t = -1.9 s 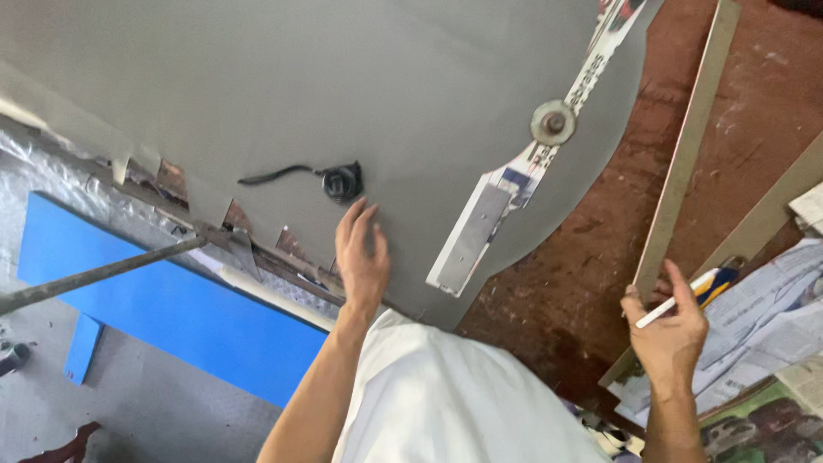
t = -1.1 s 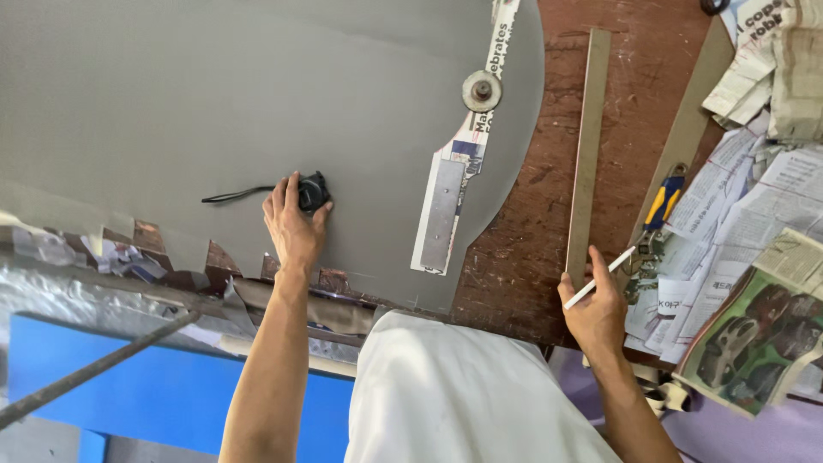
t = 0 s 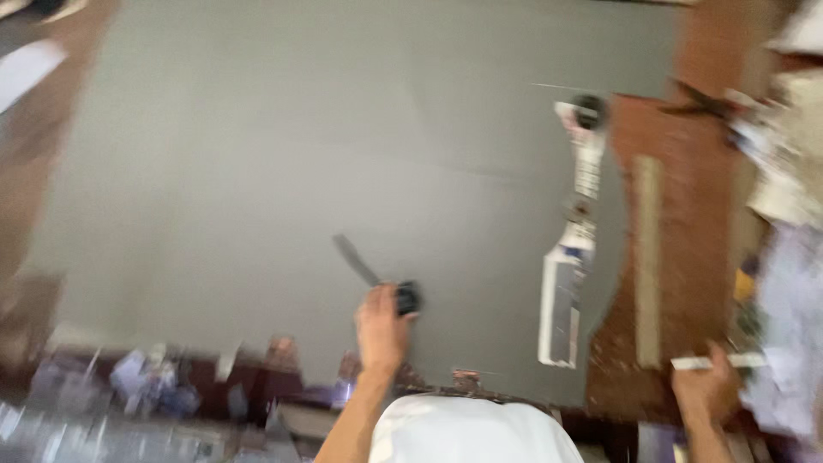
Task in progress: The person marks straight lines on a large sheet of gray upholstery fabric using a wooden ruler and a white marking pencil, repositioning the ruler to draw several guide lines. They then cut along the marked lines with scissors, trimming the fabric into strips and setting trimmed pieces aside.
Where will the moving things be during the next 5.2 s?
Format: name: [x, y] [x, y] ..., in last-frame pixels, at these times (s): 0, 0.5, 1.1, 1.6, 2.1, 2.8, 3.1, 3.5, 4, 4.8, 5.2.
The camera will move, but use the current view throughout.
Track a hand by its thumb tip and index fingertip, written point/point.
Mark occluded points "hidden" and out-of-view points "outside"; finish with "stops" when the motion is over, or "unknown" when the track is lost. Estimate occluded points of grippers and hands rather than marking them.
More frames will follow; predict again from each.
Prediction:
black tape measure: [405, 298] [340, 274] stops
long wooden ruler: [746, 180] [746, 180] [746, 180] [764, 210] [794, 230] outside [815, 320] [551, 228] [531, 218] stops
white marking pencil: [715, 361] [738, 379] [741, 362] [758, 358] [772, 358] [659, 394] [612, 410] [549, 430] [509, 421] stops
left hand: [411, 318]/[390, 287] [356, 302]/[331, 273] [394, 313]/[368, 290] [416, 323]/[391, 302] [415, 321]/[390, 300] [453, 268]/[441, 246] [405, 232]/[408, 197] [444, 203]/[435, 171] [517, 235]/[516, 176] [509, 253]/[521, 179] [503, 255]/[517, 179]
right hand: [683, 342]/[709, 331] [704, 355]/[738, 350] [694, 344]/[734, 337] [700, 341]/[739, 338] [756, 344]/[771, 342] outside outside [530, 413]/[541, 409] [479, 410]/[505, 391] [486, 412]/[507, 395] [487, 410]/[506, 394]

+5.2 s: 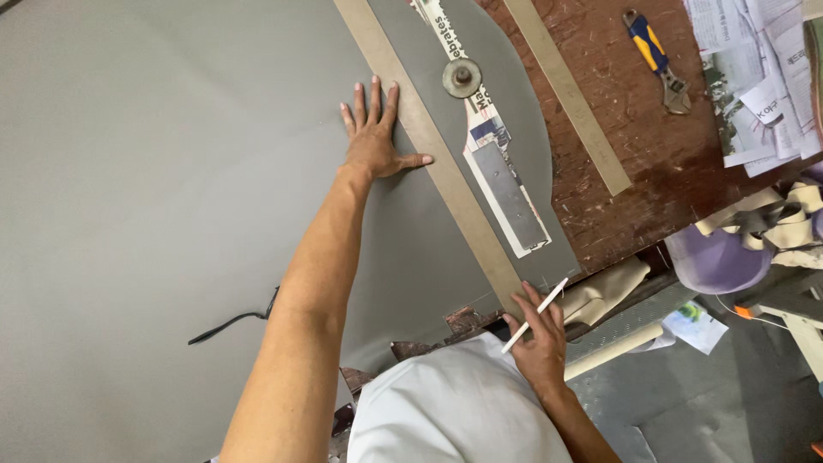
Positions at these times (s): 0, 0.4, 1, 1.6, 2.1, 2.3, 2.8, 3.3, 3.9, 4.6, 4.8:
long wooden ruler: [418, 129] [420, 129] [418, 129] [417, 129] [419, 124] [419, 126] [418, 125] [419, 126] [429, 151] [437, 162] [440, 168]
white marking pencil: [535, 315] [530, 318] [527, 318] [525, 319] [526, 318] [527, 319] [527, 318] [524, 319] [615, 312] [516, 257] [475, 174]
left hand: [432, 170]/[393, 83] [434, 170]/[394, 81] [429, 172]/[391, 82] [431, 174]/[392, 83] [434, 173]/[394, 80] [434, 173]/[393, 80] [434, 173]/[392, 82] [431, 173]/[392, 82] [433, 169]/[404, 105] [458, 207]/[409, 120] [456, 206]/[408, 118]
right hand: [508, 319]/[514, 295] [506, 319]/[512, 297] [504, 318]/[511, 298] [504, 318]/[509, 299] [504, 318]/[509, 299] [503, 319]/[511, 300] [505, 318]/[511, 299] [503, 317]/[509, 298] [604, 298]/[592, 280] [505, 249]/[497, 226] [469, 175]/[461, 158]

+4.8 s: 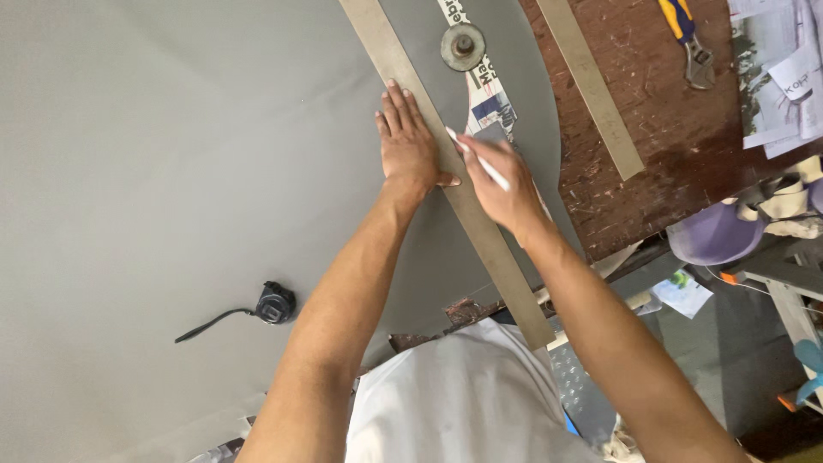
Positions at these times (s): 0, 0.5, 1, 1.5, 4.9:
long wooden ruler: [437, 148] [437, 151] [404, 93] [372, 38] outside
white marking pencil: [477, 158] [613, 369] [502, 153] outside hidden
left hand: [455, 189]/[402, 92] [457, 188]/[404, 91] [416, 91]/[387, 39] [412, 98]/[365, 0] [545, 375]/[530, 381]
right hand: [471, 160]/[462, 141] [595, 364]/[585, 336] [506, 160]/[494, 139] outside unknown

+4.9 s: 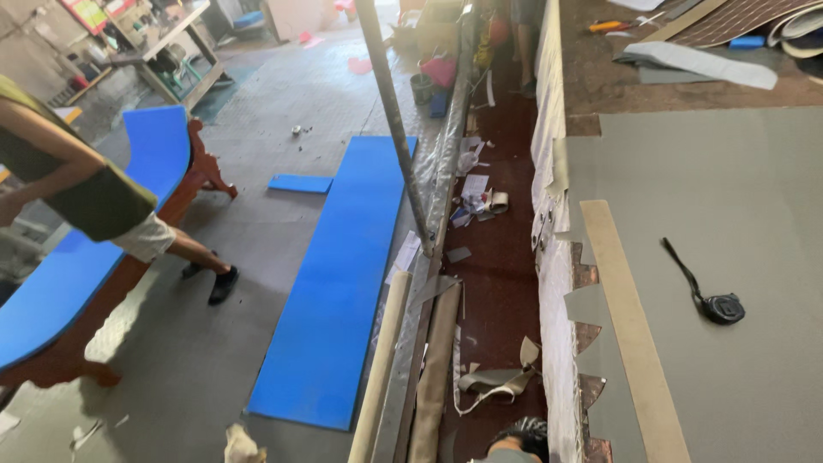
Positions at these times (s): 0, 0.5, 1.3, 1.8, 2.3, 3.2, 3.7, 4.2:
long wooden ruler: [647, 386] [647, 386] outside outside outside outside outside outside
left hand: [401, 454]/[396, 433] [542, 420]/[572, 377] [558, 457]/outside [552, 447]/outside [529, 456]/outside outside stops

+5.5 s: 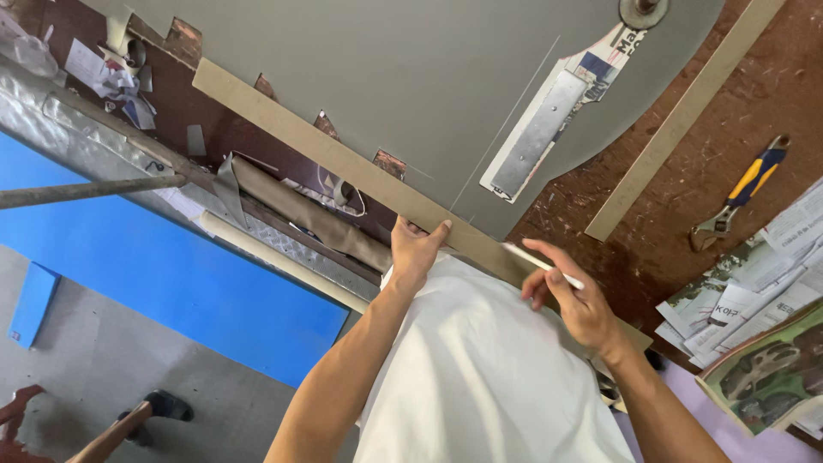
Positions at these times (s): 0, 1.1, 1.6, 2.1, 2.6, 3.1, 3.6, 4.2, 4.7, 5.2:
long wooden ruler: [427, 215] [417, 206] [421, 233] [529, 1] [726, 16] [683, 22] [679, 20] [669, 22] [686, 11] [685, 11]
white marking pencil: [544, 266] [514, 238] [560, 269] [628, 233] [627, 233] [585, 226] [574, 223] [560, 229] stops
silver metal disc weight: [643, 9] [643, 9] [643, 9] [643, 9] [622, 22] [618, 24] [609, 21] stops
left hand: [448, 222]/[428, 208] [451, 220]/[433, 208] [439, 242]/[421, 223] [554, 135]/[542, 114] [623, 52]/outside [613, 36]/[621, 20] outside outside outside outside
right hand: [548, 271]/[530, 246] [523, 245]/[510, 231] [537, 298]/[541, 264] [559, 257]/[614, 218] [566, 214]/[626, 210] [532, 207]/[584, 203] [527, 206]/[572, 203] [517, 215]/[550, 209] stops

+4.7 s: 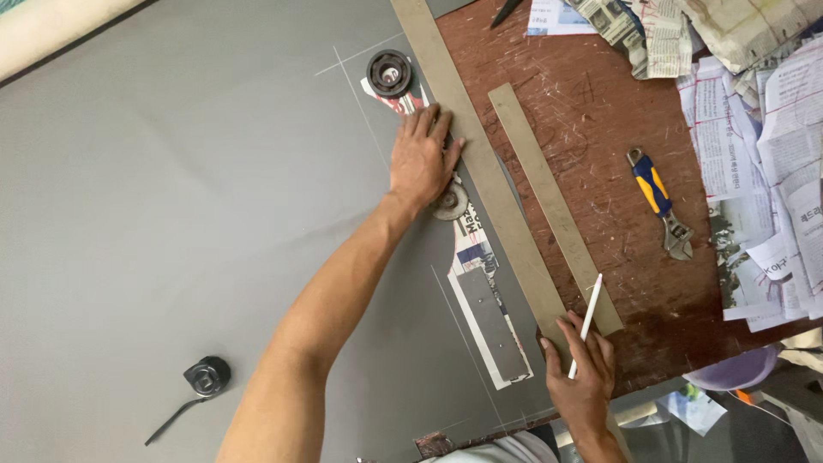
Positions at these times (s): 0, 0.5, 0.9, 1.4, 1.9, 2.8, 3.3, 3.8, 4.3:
white marking pencil: [585, 325] [585, 325] [582, 325] [583, 325] [582, 325] [585, 322] [470, 174] [540, 177] [564, 214]
silver metal disc weight: [449, 201] [449, 201] [449, 201] [449, 201] [449, 201] [449, 201] [451, 198] [511, 203] [532, 235]
left hand: [457, 137]/[443, 104] [455, 150]/[449, 109] [456, 152]/[450, 109] [457, 152]/[450, 108] [458, 152]/[451, 108] [436, 148]/[432, 108] [464, 233]/[448, 163] [467, 222]/[451, 167] [467, 220]/[453, 166]
right hand: [546, 345]/[561, 320] [546, 343]/[560, 320] [542, 345]/[558, 322] [542, 345]/[557, 322] [544, 345]/[558, 322] [545, 341]/[560, 317] [452, 215]/[452, 186] [500, 210]/[507, 195] [525, 239]/[534, 226]

